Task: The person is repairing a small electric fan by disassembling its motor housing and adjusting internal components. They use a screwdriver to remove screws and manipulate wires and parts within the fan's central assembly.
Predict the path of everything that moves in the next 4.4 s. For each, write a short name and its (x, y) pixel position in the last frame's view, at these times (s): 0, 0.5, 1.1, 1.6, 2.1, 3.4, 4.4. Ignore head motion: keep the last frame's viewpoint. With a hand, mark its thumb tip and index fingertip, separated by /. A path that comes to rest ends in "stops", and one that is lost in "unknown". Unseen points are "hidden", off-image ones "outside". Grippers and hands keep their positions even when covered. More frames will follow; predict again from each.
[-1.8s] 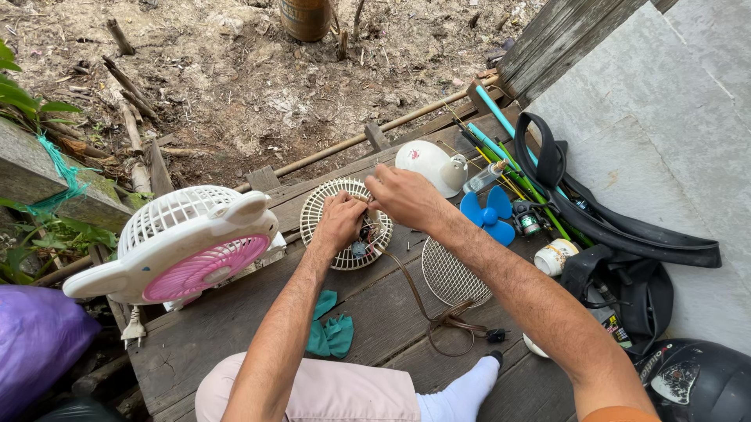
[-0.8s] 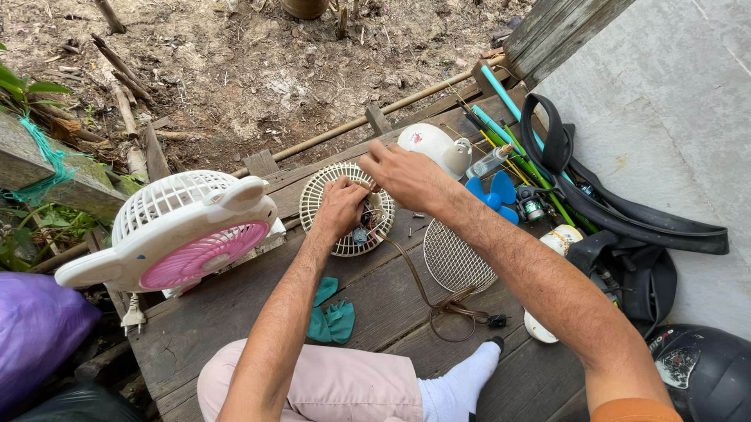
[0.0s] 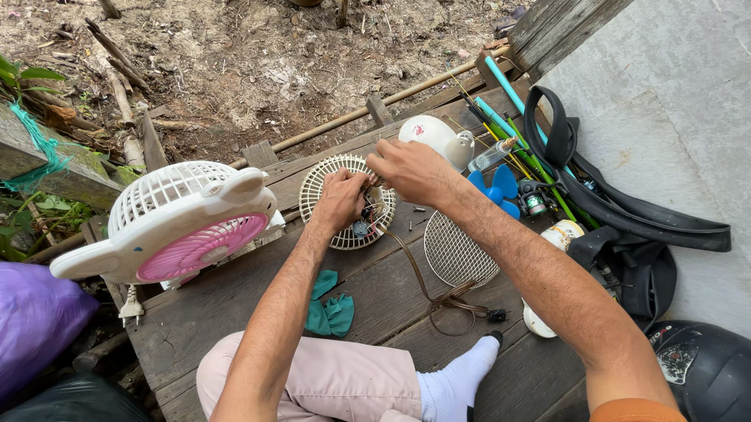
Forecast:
screwdriver with red-striped handle: (377, 181) (373, 180) (372, 183) (371, 185) (378, 180) (428, 173) (439, 187)
left hand: (359, 193)/(368, 184) (358, 194)/(367, 183) (359, 196)/(368, 184) (359, 194)/(367, 185) (359, 195)/(369, 184) (357, 205)/(351, 188) (354, 201)/(350, 197)
right hand: (385, 179)/(376, 160) (383, 175)/(367, 161) (382, 181)/(387, 151) (370, 189)/(379, 164) (387, 175)/(375, 156) (440, 164)/(450, 162) (421, 205)/(432, 207)

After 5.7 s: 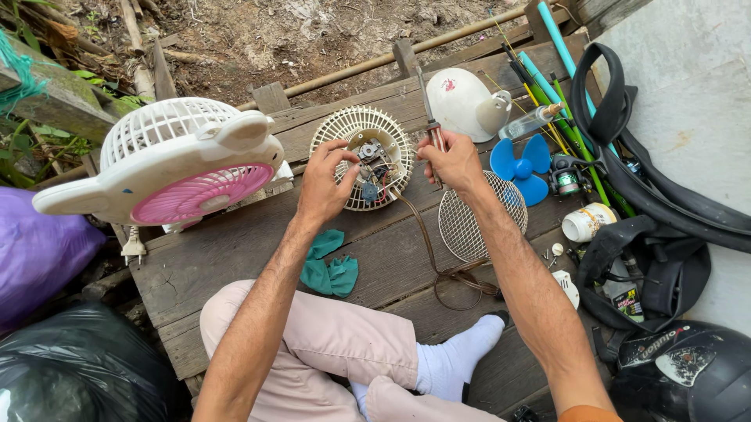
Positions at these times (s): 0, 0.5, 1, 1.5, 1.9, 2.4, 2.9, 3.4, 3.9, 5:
screwdriver with red-striped handle: (433, 127) (382, 132) (390, 127) (391, 126) (391, 126) (393, 125) (393, 122) (392, 117) (382, 120) (489, 161)
left hand: (357, 167)/(356, 160) (374, 170)/(374, 157) (367, 167)/(365, 158) (355, 157)/(359, 161) (359, 157)/(358, 165) (359, 164)/(361, 164) (367, 165)/(363, 160) (354, 160)/(358, 156) (349, 153)/(354, 146) (351, 164)/(349, 154)
right hand: (421, 150)/(420, 149) (372, 161)/(377, 153) (382, 148)/(384, 146) (383, 146)/(385, 145) (383, 147)/(386, 146) (384, 145)/(386, 144) (385, 142)/(387, 141) (382, 135)/(385, 135) (377, 138)/(375, 135) (480, 200)/(477, 180)

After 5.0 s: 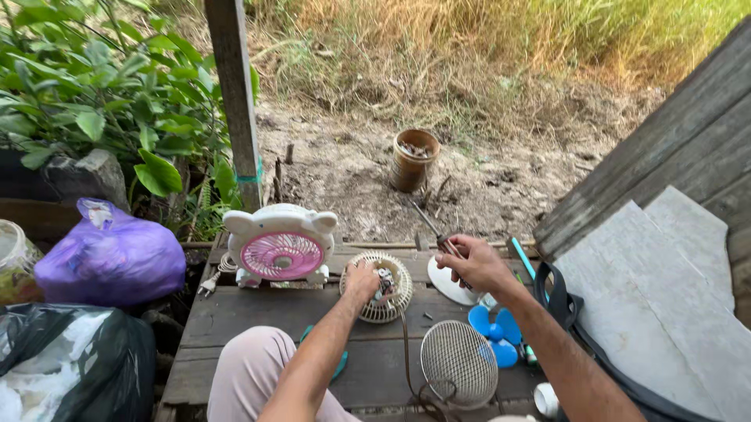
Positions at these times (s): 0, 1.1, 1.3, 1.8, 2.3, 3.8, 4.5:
screwdriver with red-striped handle: (445, 243) (493, 309) (507, 313) (484, 309) (443, 299) (402, 277) (396, 276)
left hand: (375, 282)/(375, 278) (369, 293)/(359, 284) (368, 297)/(357, 285) (375, 300)/(367, 287) (380, 298)/(369, 289) (375, 294)/(372, 291) (378, 287)/(377, 282)
right hand: (438, 259)/(440, 256) (489, 322)/(492, 314) (501, 325)/(506, 318) (479, 320)/(484, 315) (442, 311)/(449, 303) (408, 273)/(419, 271) (410, 271)/(420, 276)

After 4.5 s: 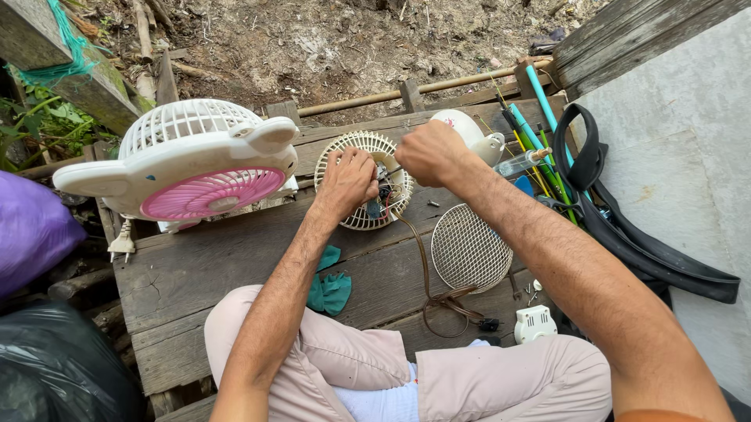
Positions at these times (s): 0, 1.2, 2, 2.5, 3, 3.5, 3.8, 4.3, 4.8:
screwdriver with red-striped handle: (398, 166) (412, 159) (405, 152) (409, 145) (415, 145) (407, 149) (417, 147) stops
left hand: (370, 180)/(367, 173) (389, 167)/(392, 163) (384, 164)/(390, 162) (385, 157)/(386, 159) (386, 163)/(392, 161) (384, 165)/(393, 160) (385, 166)/(392, 163) stops
right hand: (416, 157)/(433, 162) (415, 167)/(409, 136) (398, 154)/(405, 138) (391, 160)/(407, 144) (412, 154)/(413, 125) (396, 133)/(404, 111) (427, 151)/(406, 121) (414, 142)/(418, 119) (406, 151)/(426, 132)

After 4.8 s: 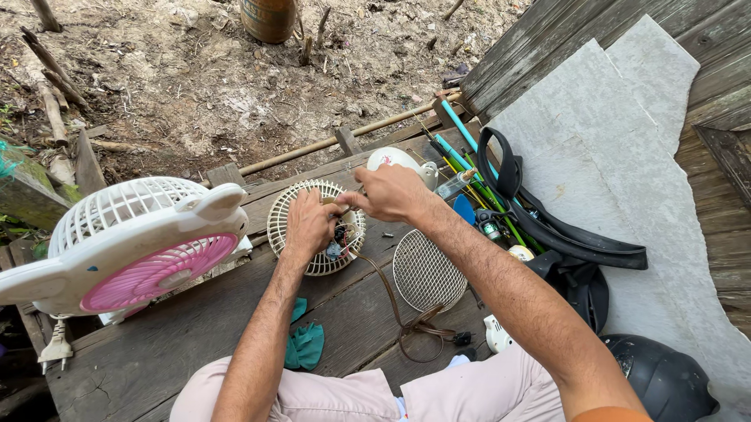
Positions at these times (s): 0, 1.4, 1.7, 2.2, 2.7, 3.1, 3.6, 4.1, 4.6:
screwdriver with red-striped handle: (358, 199) (359, 205) (361, 205) (354, 204) (355, 204) (358, 201) (384, 206) (400, 217) (442, 219)
left hand: (338, 217)/(339, 211) (334, 219)/(339, 213) (333, 219)/(338, 213) (334, 217)/(340, 210) (332, 217)/(338, 211) (333, 218)/(338, 211) (336, 215)/(340, 213) (331, 214)/(330, 214) (322, 189)/(327, 192)
right hand: (348, 202)/(363, 180) (368, 201)/(337, 185) (359, 201)/(353, 177) (346, 206)/(330, 169) (354, 218)/(349, 181) (355, 208)/(358, 185) (390, 209)/(394, 193) (413, 217)/(416, 204) (467, 217)/(462, 213)

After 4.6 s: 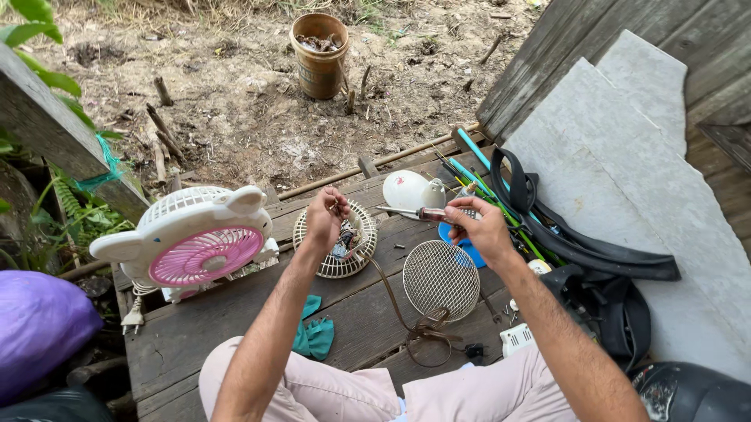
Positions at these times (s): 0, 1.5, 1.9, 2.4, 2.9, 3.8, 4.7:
screwdriver with red-striped handle: (429, 213) (526, 201) (503, 197) (443, 192) (409, 216) (423, 239) (470, 278)
left hand: (332, 195)/(337, 197) (532, 166)/(540, 194) (512, 170)/(515, 194) (454, 172)/(450, 193) (424, 209)/(416, 216) (439, 242)/(429, 245) (484, 284)/(473, 286)
right hand: (450, 211)/(449, 209) (559, 205)/(527, 194) (501, 196)/(493, 193) (433, 223)/(430, 223) (421, 226)/(416, 225) (482, 241)/(480, 237) (519, 316)/(511, 306)

